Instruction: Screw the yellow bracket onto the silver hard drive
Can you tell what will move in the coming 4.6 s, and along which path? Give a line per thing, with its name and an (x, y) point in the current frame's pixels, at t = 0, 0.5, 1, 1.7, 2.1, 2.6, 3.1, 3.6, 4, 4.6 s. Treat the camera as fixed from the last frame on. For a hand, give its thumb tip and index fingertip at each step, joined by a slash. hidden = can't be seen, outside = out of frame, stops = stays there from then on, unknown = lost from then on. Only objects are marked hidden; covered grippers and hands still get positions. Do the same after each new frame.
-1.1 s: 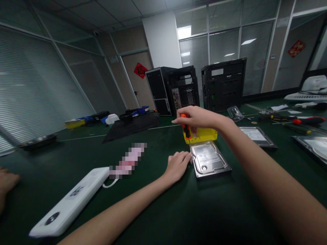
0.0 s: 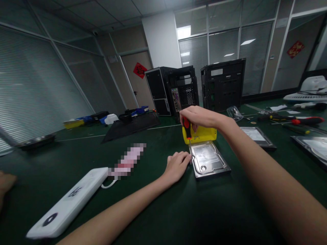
red and black screwdriver: (188, 130) (188, 130) (190, 128) (202, 112) (217, 135) (220, 141) (219, 138) (218, 138) (219, 138) hidden
left hand: (191, 154)/(191, 164) (191, 155)/(192, 163) (192, 155)/(191, 164) (192, 155)/(191, 164) (191, 154)/(191, 164) (192, 155)/(191, 164) (193, 155)/(191, 163) (193, 155)/(190, 159) (193, 152)/(191, 157) (196, 134)/(194, 135)
right hand: (179, 113)/(183, 125) (178, 119)/(181, 128) (176, 121)/(182, 127) (194, 95)/(193, 97) (199, 132)/(196, 133) (194, 138)/(193, 137) (194, 138)/(193, 138) (193, 140)/(192, 140) (194, 139)/(194, 137) unknown

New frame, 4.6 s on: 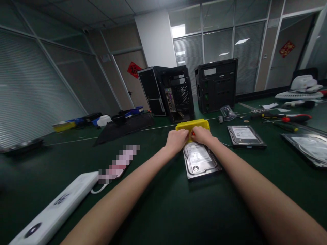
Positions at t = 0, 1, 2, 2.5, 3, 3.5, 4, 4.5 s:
left hand: (189, 136)/(187, 137) (198, 134)/(196, 135) (196, 132)/(196, 134) (183, 149)/(184, 151) (183, 149)/(184, 150) (182, 157)/(185, 155) stops

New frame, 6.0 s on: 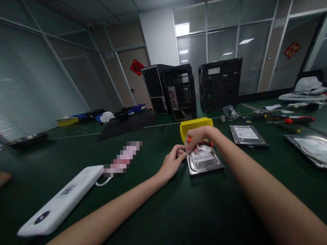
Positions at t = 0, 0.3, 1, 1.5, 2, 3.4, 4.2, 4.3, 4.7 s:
red and black screwdriver: (207, 144) (208, 143) (209, 144) (210, 142) (210, 143) (208, 141) (185, 130) stops
left hand: (186, 153)/(188, 149) (186, 153)/(188, 149) (187, 154)/(188, 154) (188, 153)/(188, 154) (188, 153)/(189, 155) (188, 153)/(187, 150) stops
right hand: (188, 155)/(188, 153) (189, 154)/(189, 153) (188, 153)/(190, 153) (189, 146)/(190, 147) (190, 144)/(190, 147) (186, 142)/(186, 144) (175, 118)/(162, 112) (174, 119)/(162, 113) (172, 119)/(161, 115)

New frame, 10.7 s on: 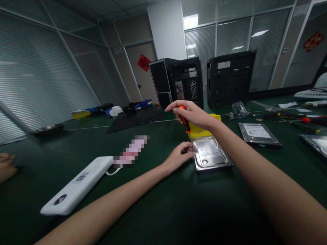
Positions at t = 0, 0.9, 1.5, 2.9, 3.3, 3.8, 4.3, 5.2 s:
red and black screwdriver: (187, 126) (193, 126) (196, 125) (190, 126) stops
left hand: (195, 153)/(197, 152) (193, 145)/(195, 149) (194, 148)/(195, 151) (196, 150)/(195, 150) (196, 149)/(195, 150) (197, 149)/(196, 150) (192, 143)/(195, 150) (193, 145)/(197, 150)
right hand: (175, 112)/(166, 111) (184, 109)/(186, 114) (191, 113)/(191, 114) (185, 118)/(180, 116) (187, 117)/(178, 109) (187, 117)/(178, 111) stops

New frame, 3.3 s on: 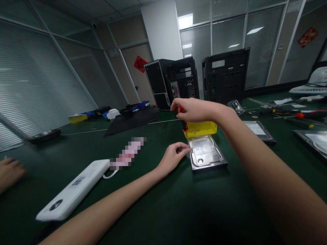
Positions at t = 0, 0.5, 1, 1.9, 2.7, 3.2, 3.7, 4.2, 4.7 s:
left hand: (191, 149)/(191, 150) (192, 150)/(192, 150) (187, 144)/(191, 150) (189, 145)/(193, 151) stops

